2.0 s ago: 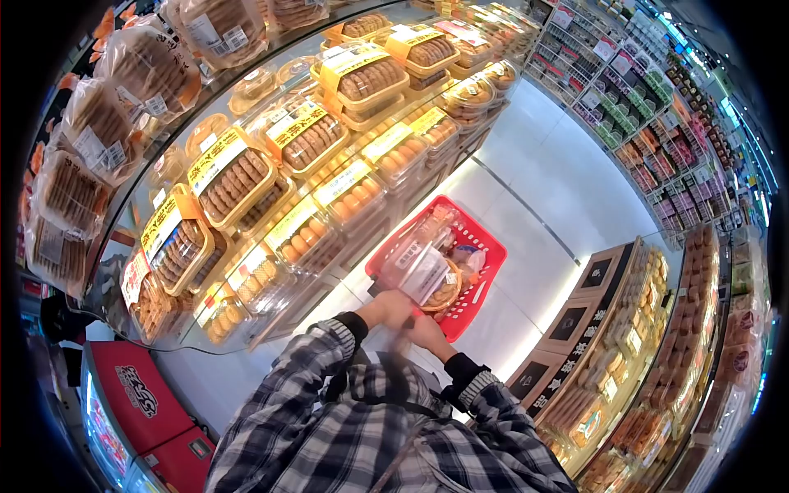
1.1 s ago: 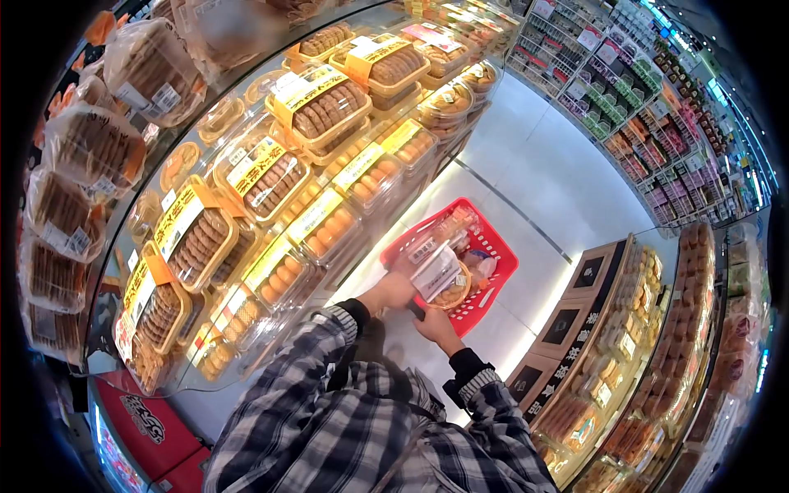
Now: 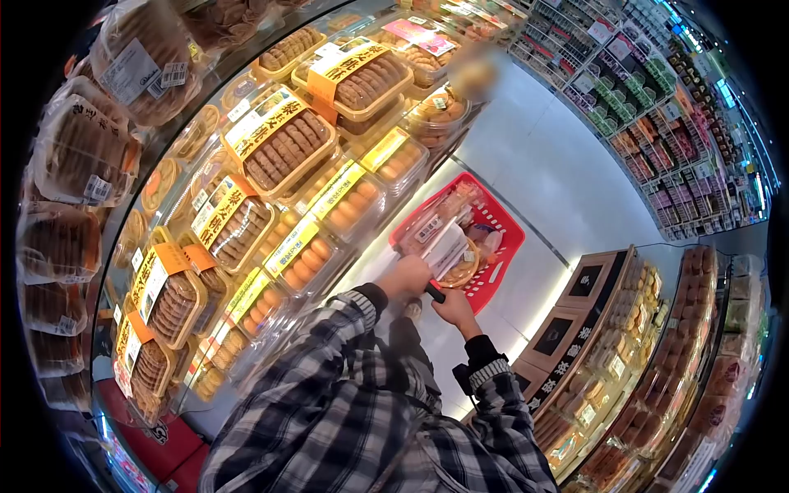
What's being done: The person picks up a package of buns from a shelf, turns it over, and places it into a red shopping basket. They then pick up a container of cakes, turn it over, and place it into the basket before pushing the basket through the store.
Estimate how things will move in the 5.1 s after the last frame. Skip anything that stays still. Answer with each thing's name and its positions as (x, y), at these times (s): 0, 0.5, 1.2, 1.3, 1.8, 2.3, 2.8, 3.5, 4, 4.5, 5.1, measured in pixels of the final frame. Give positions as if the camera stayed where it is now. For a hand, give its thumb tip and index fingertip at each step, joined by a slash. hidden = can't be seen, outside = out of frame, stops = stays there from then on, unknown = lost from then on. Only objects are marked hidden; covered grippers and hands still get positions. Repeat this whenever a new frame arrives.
red shopping basket: (459, 243) (467, 231) (465, 227) (464, 228) (460, 233) (456, 231) (456, 223) (456, 212) (461, 212) (483, 195) (483, 195)
clear rectangular bun package with yellow and red label: (393, 157) (393, 157) (393, 157) (393, 157) (393, 157) (393, 157) (393, 157) (393, 157) (398, 150) (457, 183) (461, 215)
left hand: (419, 287)/(419, 282) (429, 272)/(429, 266) (434, 267)/(434, 262) (433, 268)/(433, 263) (425, 277)/(423, 273) (423, 281)/(424, 277) (426, 283)/(427, 279) (426, 281)/(427, 278) (426, 281)/(429, 278) (439, 255)/(442, 240) (415, 196)/(411, 189)
right hand: (434, 302)/(438, 296) (445, 285)/(447, 279) (448, 282)/(450, 276) (447, 282)/(449, 277) (440, 293)/(443, 289) (434, 298)/(440, 298) (432, 285)/(438, 283) (408, 171)/(408, 175) (412, 163)/(415, 166) (484, 214)/(484, 208) (496, 249)/(499, 247)

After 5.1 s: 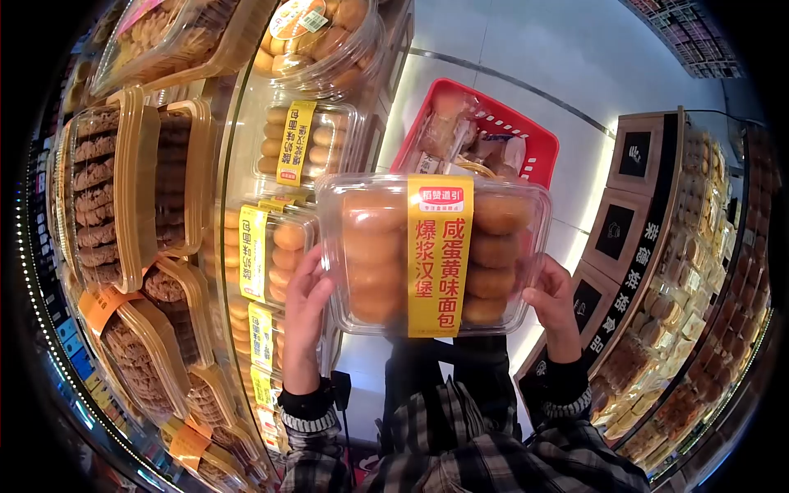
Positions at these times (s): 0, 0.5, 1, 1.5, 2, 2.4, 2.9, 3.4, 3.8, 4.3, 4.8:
clear rectangular bun package with yellow and red label: (435, 255) (435, 275) (427, 276) (427, 275) (425, 274) (427, 269) (430, 268) (439, 270) (444, 217) (435, 240) (422, 212)
left hand: (330, 279)/(327, 242) (339, 292)/(341, 260) (331, 283)/(339, 263) (329, 285)/(337, 262) (329, 282)/(338, 263) (338, 285)/(340, 259) (360, 305)/(341, 257) (364, 300)/(352, 256) (437, 306)/(450, 277) (415, 300)/(410, 281) (363, 272)/(363, 240)
right hand: (522, 293)/(527, 277) (528, 303)/(525, 284) (524, 296)/(513, 279) (529, 295)/(508, 275) (528, 291)/(504, 275) (526, 287)/(505, 271) (525, 294)/(518, 283) (504, 288)/(500, 239) (511, 257)/(499, 226) (534, 269)/(498, 242) (526, 249)/(510, 216)

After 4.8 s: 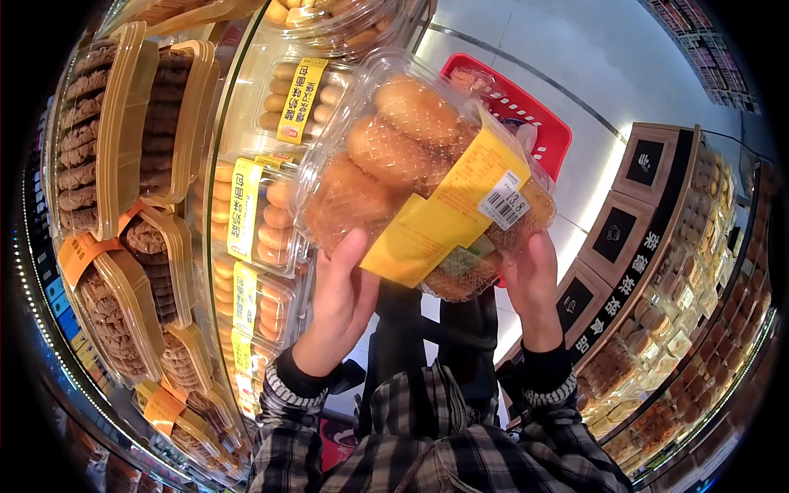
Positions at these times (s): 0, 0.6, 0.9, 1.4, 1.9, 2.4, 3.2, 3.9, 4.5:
clear rectangular bun package with yellow and red label: (425, 179) (427, 197) (412, 184) (398, 218) (401, 219) (437, 189) (436, 314) (364, 159) (323, 130)
left hand: (355, 235)/(360, 202) (349, 223)/(383, 210) (352, 250)/(341, 210) (385, 287)/(389, 293) (397, 291)/(407, 287) (406, 294)/(391, 245) (375, 337)/(415, 274) (347, 230)/(357, 200) (381, 249)/(394, 234)
right hand: (533, 232)/(518, 197) (522, 238)/(522, 198) (507, 223)/(502, 202) (502, 258)/(480, 221) (482, 262)/(472, 220) (514, 246)/(524, 188) (545, 246)/(492, 216) (452, 193)/(441, 168) (384, 132)/(383, 115)

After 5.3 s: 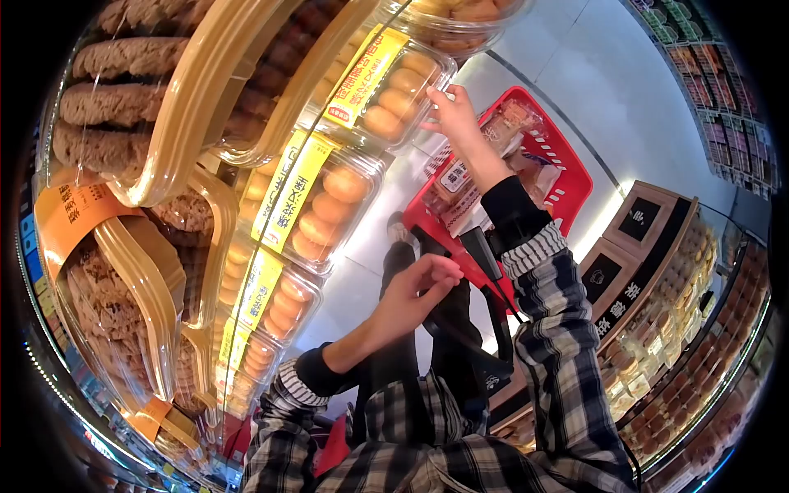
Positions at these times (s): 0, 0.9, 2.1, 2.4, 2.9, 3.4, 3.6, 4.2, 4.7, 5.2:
red shopping basket: (499, 191) (524, 218) (529, 260) (525, 247) (544, 218) (582, 169) (590, 148) (603, 79) (608, 49) (630, 38)
left hand: (450, 280)/(457, 272) (466, 362)/(468, 329) (465, 347)/(459, 334) (468, 337)/(467, 322) (482, 316)/(481, 301) (505, 261)/(502, 244) (513, 228)/(508, 217) (535, 174)/(531, 161) (552, 139)/(547, 126) (607, 116)/(595, 87)
right hand: (430, 88)/(435, 86) (487, 301)/(481, 298) (487, 361)/(502, 354) (495, 352)/(509, 344) (511, 329)/(526, 319) (534, 277)/(535, 264) (542, 256)/(542, 241) (566, 203)/(565, 192) (583, 168)/(585, 161) (592, 151)/(592, 144)

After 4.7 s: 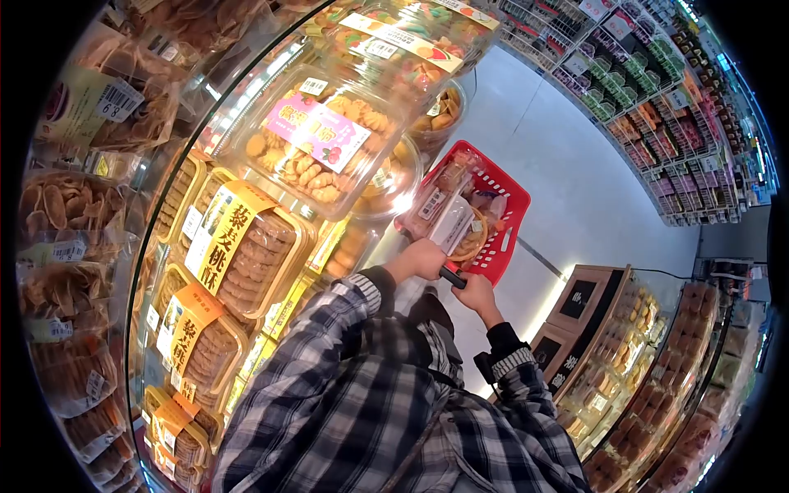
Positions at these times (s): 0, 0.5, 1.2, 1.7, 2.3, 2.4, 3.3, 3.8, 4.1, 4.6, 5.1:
red shopping basket: (466, 213) (478, 204) (476, 209) (476, 210) (498, 168) (498, 168) hidden hidden hidden hidden hidden
round clear cake container with orange label: (385, 175) (385, 175) (387, 177) (384, 182) (456, 239) (464, 239) (480, 251) (472, 249) (468, 214) (473, 255) (473, 258)
left hand: (434, 274)/(433, 266) (460, 260)/(455, 242) (366, 224)/(371, 222) (357, 215)/(362, 215) (401, 271)/(407, 268) (407, 273)/(412, 270) (387, 282)/(391, 247) (364, 227)/(400, 222) (381, 268)/(372, 211) (368, 266)/(386, 223) (372, 283)/(389, 229)
right hand: (454, 289)/(459, 283) (461, 277)/(465, 271) (459, 278)/(463, 272) (459, 277)/(462, 271) (497, 254)/(490, 243) (525, 245)/(510, 237) (569, 288)/(554, 238) (592, 241)/(550, 219) (545, 278)/(540, 221) (583, 268)/(552, 215) (586, 260)/(551, 215)

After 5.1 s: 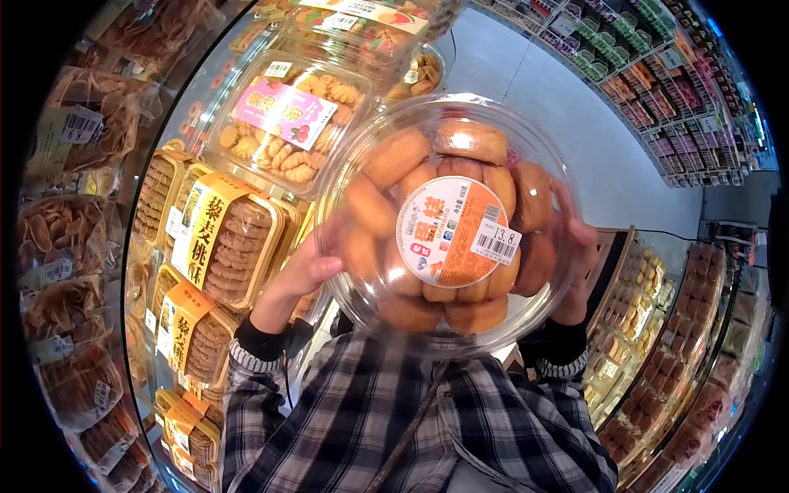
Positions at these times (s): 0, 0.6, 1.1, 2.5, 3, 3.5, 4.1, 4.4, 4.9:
round clear cake container with orange label: (449, 226) (447, 225) (446, 224) (443, 169) (430, 191) (427, 208) (427, 222) stops
left hand: (339, 262)/(361, 202) (337, 258)/(362, 209) (338, 252)/(363, 209) (356, 223)/(362, 188) (317, 235)/(335, 180) (312, 230)/(337, 182) stops
right hand: (578, 220)/(537, 173) (569, 216)/(531, 173) (566, 213)/(525, 174) (546, 213)/(525, 176) (566, 232)/(507, 191) (577, 229)/(511, 208) (565, 226)/(506, 205) (560, 235)/(499, 208) (558, 245)/(497, 208)

